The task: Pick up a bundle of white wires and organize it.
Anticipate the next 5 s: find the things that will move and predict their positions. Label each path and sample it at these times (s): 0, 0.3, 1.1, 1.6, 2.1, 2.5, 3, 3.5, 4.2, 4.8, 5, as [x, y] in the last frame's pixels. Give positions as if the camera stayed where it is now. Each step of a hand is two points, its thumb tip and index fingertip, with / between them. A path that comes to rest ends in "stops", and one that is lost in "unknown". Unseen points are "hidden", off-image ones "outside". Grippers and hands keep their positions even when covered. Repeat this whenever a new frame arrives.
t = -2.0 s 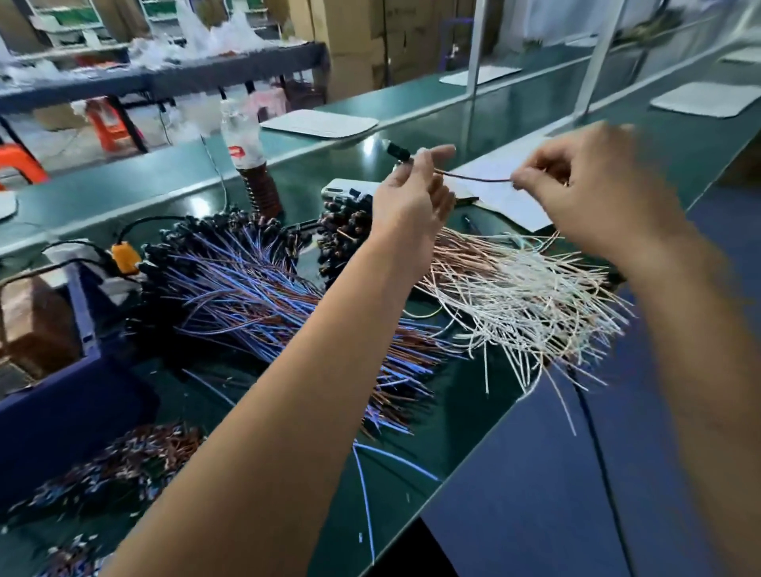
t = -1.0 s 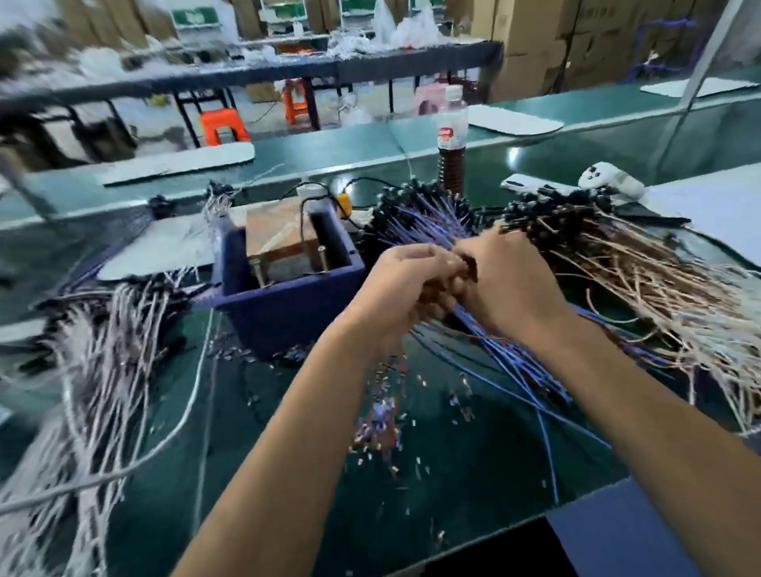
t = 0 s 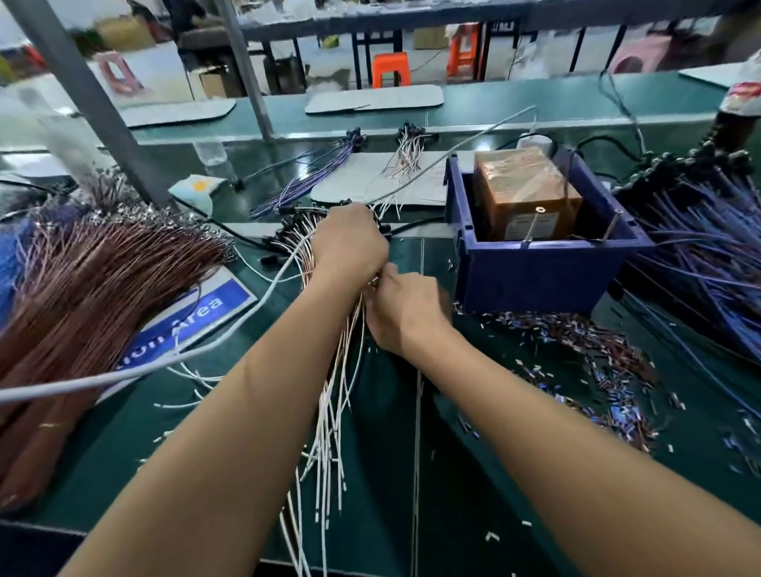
black indicator lamp with white and brown wires: hidden [383, 275] [542, 251] [588, 284] [606, 290] [614, 290] [596, 287] [571, 363] [571, 368] [578, 357] [571, 349]
left hand: [364, 236]/[359, 233] [391, 240]/[391, 241] [450, 246]/[457, 250] [548, 231]/[549, 259] [554, 316]/[548, 315] [558, 313]/[548, 328] [544, 310]/[541, 329] [551, 280]/[568, 300] [562, 297]/[575, 323] [548, 280]/[563, 300] [538, 270]/[550, 283]
right hand: [377, 293]/[389, 281] [381, 288]/[396, 289] [580, 225]/[549, 237] [603, 241]/[585, 274] [575, 285]/[572, 296] [580, 286]/[585, 298] [730, 242]/[672, 257] [585, 299]/[599, 366] [602, 282]/[578, 279] [558, 317]/[557, 320] [570, 297]/[575, 301]

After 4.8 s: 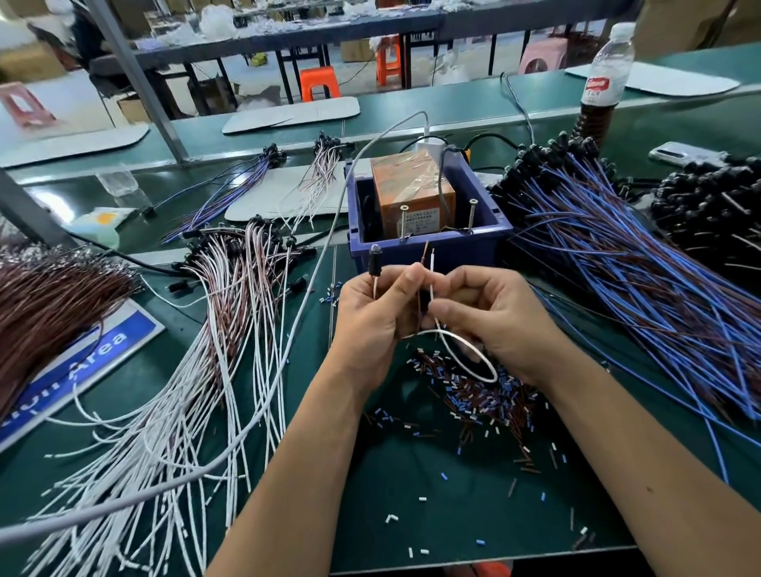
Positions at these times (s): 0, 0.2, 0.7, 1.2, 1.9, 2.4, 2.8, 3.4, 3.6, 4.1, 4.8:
black indicator lamp with white and brown wires: [455, 337] [449, 331] [444, 338] [444, 339] [513, 308] outside outside hidden hidden hidden hidden
left hand: [420, 270]/[438, 287] [410, 263]/[423, 273] [381, 248]/[377, 260] [387, 251]/[398, 254] [450, 216]/[457, 222] outside outside outside outside [611, 244]/[637, 245] [239, 277]/[256, 278]
right hand: [433, 303]/[437, 306] [444, 283]/[447, 286] [484, 258]/[488, 265] [490, 259]/[492, 270] [546, 244]/[545, 255] outside outside outside outside [643, 223]/[643, 239] [279, 292]/[296, 295]

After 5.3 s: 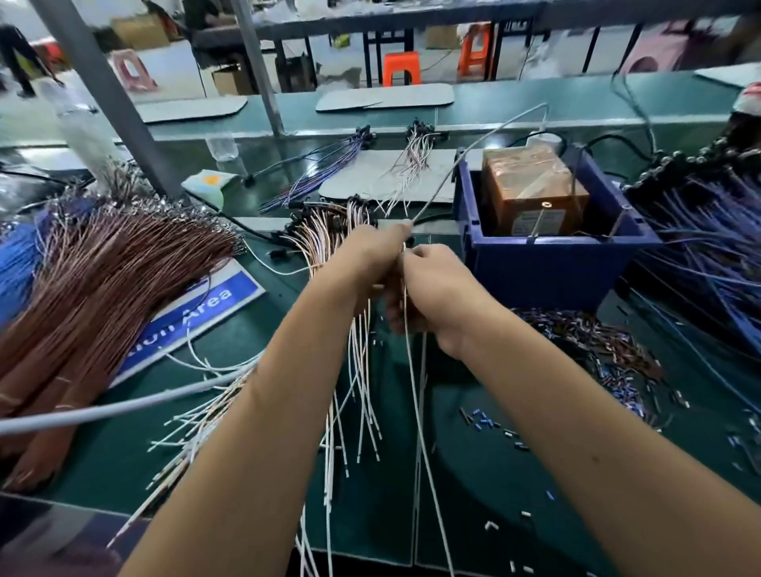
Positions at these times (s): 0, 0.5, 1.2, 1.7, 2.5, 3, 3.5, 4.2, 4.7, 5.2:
black indicator lamp with white and brown wires: [407, 321] [538, 255] [629, 283] [626, 284] [635, 286] [608, 290] [576, 333] [596, 348] [572, 354] [564, 320]
left hand: [404, 229]/[405, 259] [438, 223]/[441, 224] [554, 304]/[548, 297] [555, 297]/[544, 316] [560, 302]/[555, 321] [535, 296]/[540, 319] [553, 283]/[564, 300] [576, 294]/[585, 316] [528, 268]/[531, 286] [503, 247]/[508, 254]
right hand: [394, 263]/[380, 274] [619, 245]/[586, 254] [590, 278]/[582, 284] [593, 277]/[598, 294] [598, 287]/[604, 293] [732, 253]/[673, 262] [569, 305]/[551, 332] [597, 270]/[550, 261] [631, 259]/[579, 289] [665, 249]/[627, 267]

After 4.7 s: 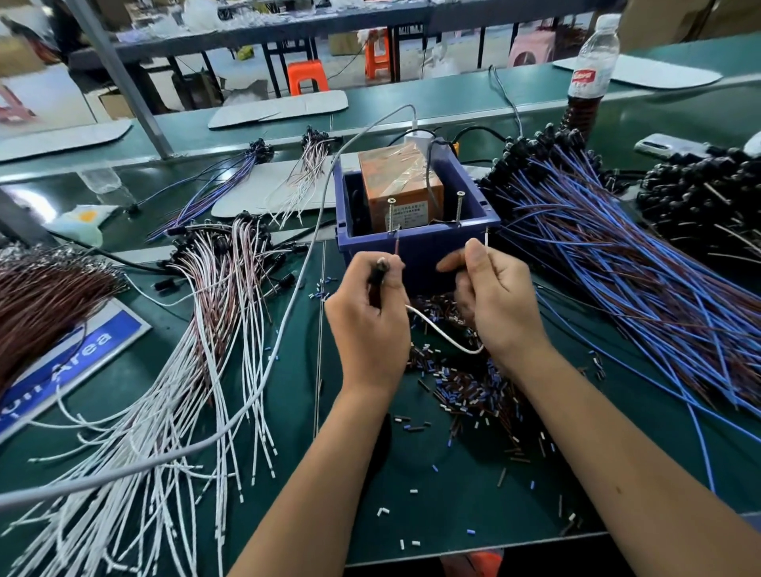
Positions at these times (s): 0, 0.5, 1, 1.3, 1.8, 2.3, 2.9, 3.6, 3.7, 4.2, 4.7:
black indicator lamp with white and brown wires: [442, 333] [432, 303] [425, 318] [427, 317] [477, 317] outside outside hidden hidden hidden hidden
left hand: [389, 261]/[397, 277] [363, 244]/[370, 251] [376, 249]/[385, 265] [375, 255]/[384, 278] [413, 245]/[421, 267] outside outside outside outside [512, 296]/[543, 291] [257, 289]/[262, 276]
right hand: [477, 238]/[443, 272] [501, 225]/[479, 246] [478, 221]/[463, 255] [481, 222]/[463, 252] [548, 211]/[520, 234] outside outside outside outside [545, 260]/[533, 265] [291, 322]/[289, 318]

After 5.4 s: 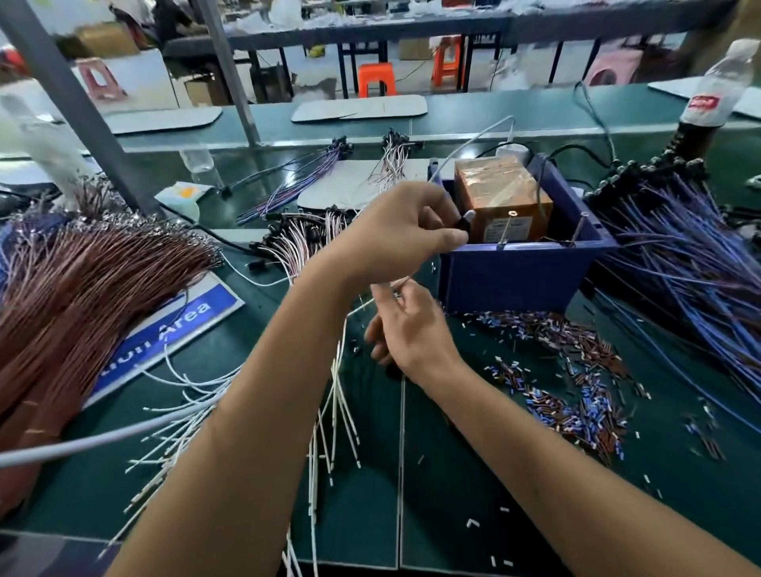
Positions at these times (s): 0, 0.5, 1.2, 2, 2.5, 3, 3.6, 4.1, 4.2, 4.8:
black indicator lamp with white and brown wires: [398, 283] [443, 165] [530, 306] [544, 299] [562, 270] [510, 419] [457, 380] [471, 380] [484, 381] [533, 408]
left hand: [457, 237]/[451, 235] [335, 44]/[365, 47] [505, 316]/[534, 276] [492, 297]/[494, 306] [504, 292]/[505, 306] [512, 282]/[522, 295] [516, 288]/[529, 299] [511, 282]/[526, 295] [519, 284]/[534, 299] [499, 273]/[503, 276]
right hand: [375, 274]/[367, 292] [457, 184]/[453, 210] [541, 285]/[545, 285] [598, 268]/[603, 265] [639, 262]/[592, 282] [558, 297]/[550, 339] [547, 291]/[528, 296] [571, 277]/[550, 298] [542, 296]/[515, 296] [606, 258]/[595, 264]

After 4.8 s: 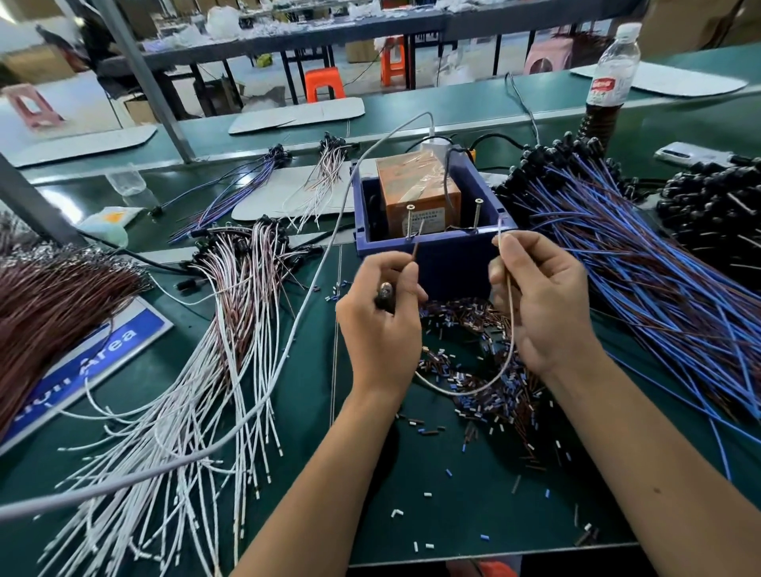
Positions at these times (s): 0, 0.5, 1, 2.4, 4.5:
black indicator lamp with white and brown wires: [452, 393] [444, 379] [439, 379] [440, 366] hidden
left hand: [407, 266]/[411, 269] [383, 257]/[387, 241] [390, 260]/[396, 244] [383, 257]/[396, 247] unknown
right hand: [506, 240]/[496, 247] [503, 237]/[491, 239] [500, 239]/[488, 241] [503, 222]/[496, 231] outside

